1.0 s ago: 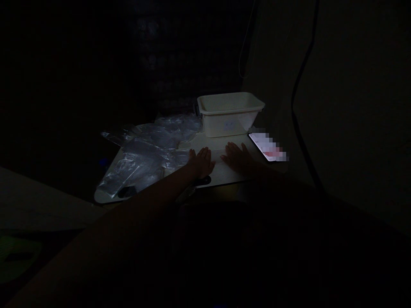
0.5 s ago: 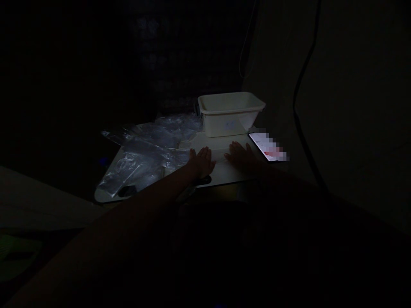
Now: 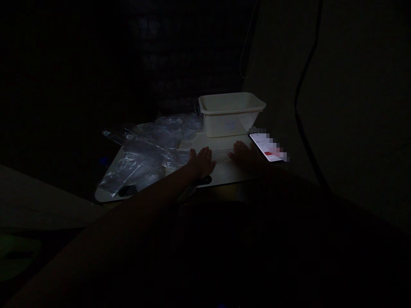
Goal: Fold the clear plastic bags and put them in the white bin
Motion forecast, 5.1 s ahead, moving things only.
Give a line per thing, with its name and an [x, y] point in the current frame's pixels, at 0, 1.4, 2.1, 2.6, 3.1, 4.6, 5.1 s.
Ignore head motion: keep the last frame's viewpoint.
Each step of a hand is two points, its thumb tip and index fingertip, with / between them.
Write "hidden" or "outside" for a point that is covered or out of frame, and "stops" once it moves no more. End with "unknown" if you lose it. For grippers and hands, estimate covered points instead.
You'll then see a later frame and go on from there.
clear plastic bag: [220, 158] [220, 158] [223, 159] [235, 157] [232, 147] [225, 140] [224, 147]
right hand: [232, 159]/[229, 150] [226, 150]/[228, 150] [224, 148]/[224, 149] [247, 141]/[244, 134] [246, 139]/[246, 135] [234, 152]/[232, 149] [231, 149]/[229, 146]

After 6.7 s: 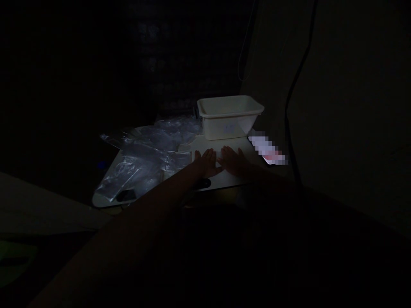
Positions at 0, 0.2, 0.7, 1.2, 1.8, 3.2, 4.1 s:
right hand: [219, 163]/[217, 156] [219, 161]/[218, 154] [222, 158]/[219, 152] [218, 163]/[212, 157] [216, 163]/[213, 155] [216, 162]/[213, 156] [227, 146]/[226, 148]

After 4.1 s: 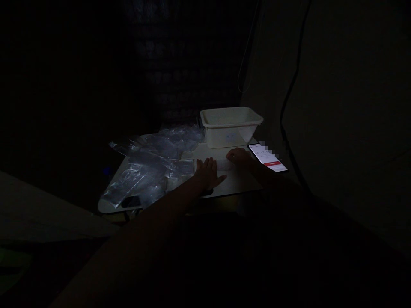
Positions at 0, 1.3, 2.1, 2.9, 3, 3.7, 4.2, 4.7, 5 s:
clear plastic bag: [220, 165] [217, 157] [219, 150] [226, 143] [231, 131] [231, 113] [224, 126] [220, 133] [218, 137]
left hand: [227, 176]/[216, 162] [214, 152]/[213, 154] [213, 154]/[208, 158] [209, 150]/[209, 153] [204, 143]/[204, 145] [203, 125]/[198, 123] [207, 131]/[202, 121] stops
right hand: [228, 154]/[227, 156] [219, 153]/[222, 154] [221, 149]/[225, 150] [231, 142]/[236, 147] [236, 129]/[239, 135] [234, 112]/[240, 118] [229, 125]/[233, 127] unknown

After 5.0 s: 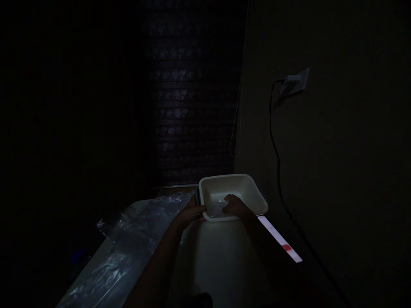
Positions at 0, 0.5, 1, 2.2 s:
left hand: [207, 209]/[203, 193] [206, 208]/[204, 195] [204, 198]/[204, 196] [187, 214]/[188, 211]
right hand: [225, 212]/[224, 201] [215, 215]/[211, 218] [215, 203]/[216, 206] [219, 231]/[216, 232]

